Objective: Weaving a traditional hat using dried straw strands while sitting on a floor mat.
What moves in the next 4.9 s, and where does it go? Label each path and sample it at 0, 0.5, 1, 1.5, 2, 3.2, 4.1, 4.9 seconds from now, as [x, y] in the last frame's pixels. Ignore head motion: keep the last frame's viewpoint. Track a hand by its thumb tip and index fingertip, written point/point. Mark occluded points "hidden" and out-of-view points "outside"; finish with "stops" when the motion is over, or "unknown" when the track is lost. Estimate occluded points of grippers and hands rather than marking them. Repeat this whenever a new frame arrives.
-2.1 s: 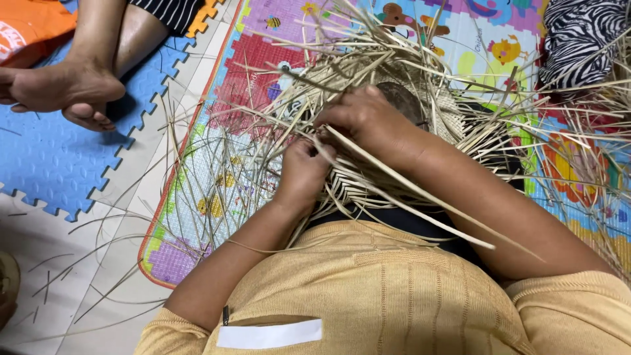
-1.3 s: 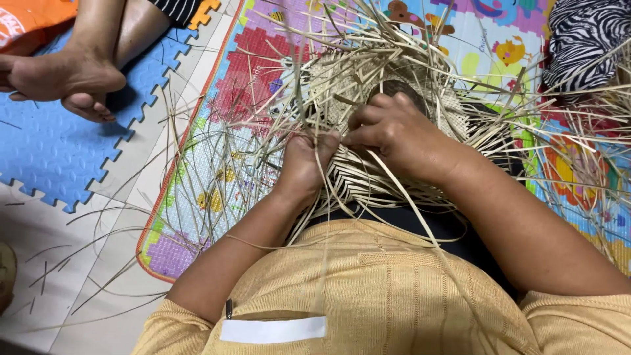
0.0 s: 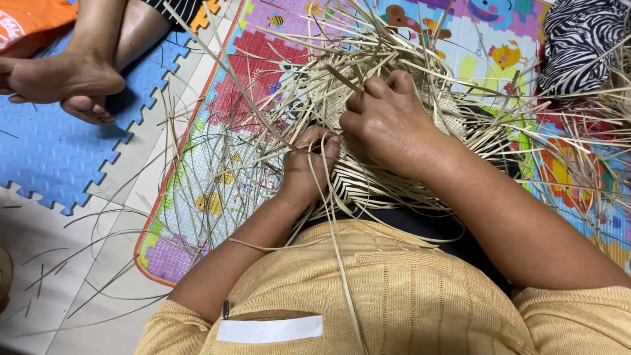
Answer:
left hand: [336, 140]/[337, 141] [341, 140]/[341, 146] [331, 124]/[331, 131] [334, 149]/[326, 153] [327, 150]/[327, 152] [324, 154]/[330, 155] [329, 151]/[330, 151] [332, 152]/[331, 150]
right hand: [347, 131]/[352, 126] [355, 165]/[357, 162] [376, 180]/[364, 191] [354, 158]/[373, 171] [345, 154]/[358, 155] [337, 162]/[326, 161] [325, 149]/[317, 142] [307, 122]/[303, 119]

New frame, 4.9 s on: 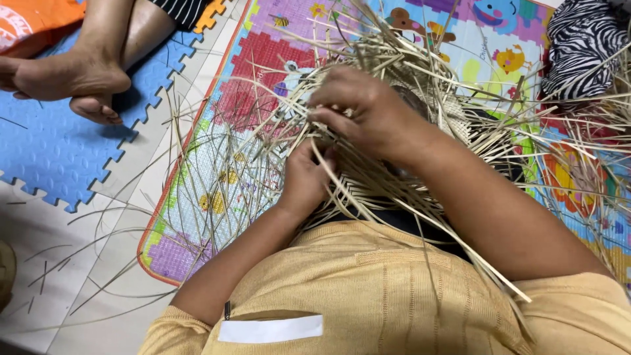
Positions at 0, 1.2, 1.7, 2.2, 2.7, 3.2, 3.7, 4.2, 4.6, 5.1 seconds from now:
partly woven straw hat: [389, 126] [383, 130] [383, 131] [386, 130] [386, 130] [382, 130] [383, 130] [385, 127] [376, 127] [382, 126]
left hand: [340, 152]/[339, 150] [339, 143]/[330, 151] [349, 138]/[325, 148] [347, 143]/[327, 148] [349, 142]/[334, 145] [351, 144]/[343, 142] [342, 145]/[337, 151] [326, 148]/[322, 157] [329, 155]/[330, 155] [329, 150]/[332, 153]
right hand: [317, 122]/[314, 119] [353, 165]/[354, 160] [354, 165]/[355, 160] [362, 168]/[360, 159] [349, 142]/[341, 133] [343, 138]/[344, 130] [317, 161]/[318, 159] [283, 218]/[274, 215] [349, 143]/[345, 136] [359, 157]/[352, 133]

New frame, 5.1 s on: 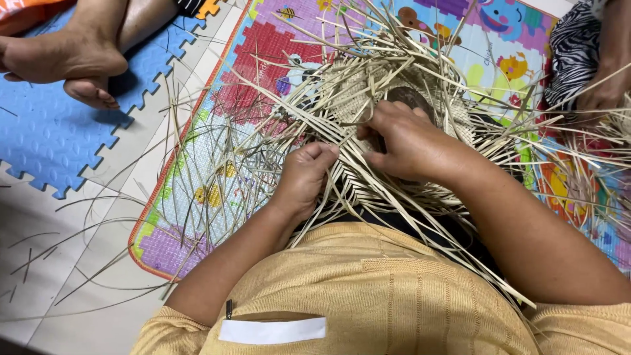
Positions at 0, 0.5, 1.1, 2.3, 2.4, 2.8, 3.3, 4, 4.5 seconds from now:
left hand: [337, 149]/[339, 153] [333, 151]/[338, 150] [336, 148]/[341, 147] [340, 140]/[342, 147] [343, 145]/[343, 150] [344, 143]/[343, 143] [343, 136]/[338, 145] [350, 141]/[348, 136] [345, 142]/[342, 144]
right hand: [367, 159]/[362, 134] [340, 157]/[335, 146] [359, 167]/[348, 162] [359, 158]/[346, 154] [346, 145]/[336, 143] [343, 137]/[340, 134] [370, 160]/[357, 154] [362, 128]/[360, 129] [355, 133]/[353, 134]

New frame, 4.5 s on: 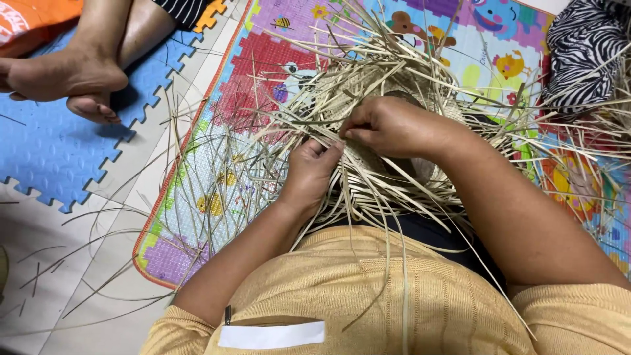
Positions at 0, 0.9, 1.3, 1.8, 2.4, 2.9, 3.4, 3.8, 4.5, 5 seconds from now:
left hand: [338, 145]/[336, 147] [344, 137]/[340, 146] [346, 137]/[343, 138] [345, 141]/[342, 136] [346, 140]/[335, 149] [355, 140]/[342, 137] [352, 138]/[345, 135] [353, 140]/[343, 137] [346, 138]/[344, 155] [352, 137]/[346, 137]
right hand: [346, 136]/[346, 136] [362, 158]/[352, 151] [352, 119]/[346, 116] [322, 110]/[314, 98] [364, 126]/[356, 118] [349, 135]/[348, 128] [343, 132]/[344, 126] [349, 137]/[349, 129] [296, 131]/[276, 118] [362, 161]/[354, 150]

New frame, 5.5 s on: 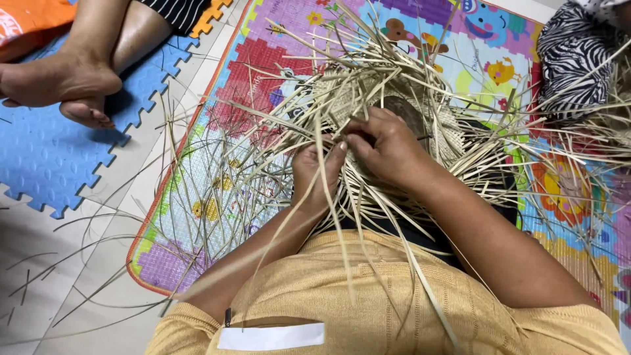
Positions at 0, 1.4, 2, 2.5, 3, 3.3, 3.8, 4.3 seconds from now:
left hand: [347, 147]/[343, 147] [338, 135]/[342, 141] [346, 137]/[344, 150] [344, 130]/[327, 150] [322, 153]/[320, 158] [328, 156]/[325, 156] [330, 157]/[330, 160] [327, 160]/[331, 155]
right hand: [346, 140]/[343, 131] [341, 145]/[343, 135] [331, 169]/[324, 169] [300, 232]/[285, 228] [295, 238]/[284, 236] [297, 241]/[288, 239] [296, 245]/[289, 242] [294, 246]/[285, 244]

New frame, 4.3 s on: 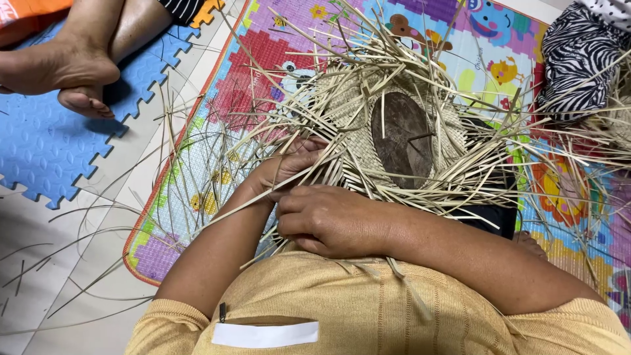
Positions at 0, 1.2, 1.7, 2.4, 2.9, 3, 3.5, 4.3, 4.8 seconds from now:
left hand: [328, 154]/[331, 149] [337, 149]/[331, 152] [327, 146]/[328, 152] [331, 153]/[330, 159] [330, 145]/[330, 150] [330, 144]/[331, 152] [330, 147]/[334, 151] [342, 151]/[342, 152] [336, 143]/[339, 151]
right hand: [292, 240]/[283, 238] [380, 139]/[364, 126] [372, 141]/[359, 136] [369, 88]/[346, 67] [347, 159]/[330, 147] [336, 148]/[330, 141] [342, 159]/[336, 151] [329, 139]/[330, 138] [339, 146]/[340, 139]

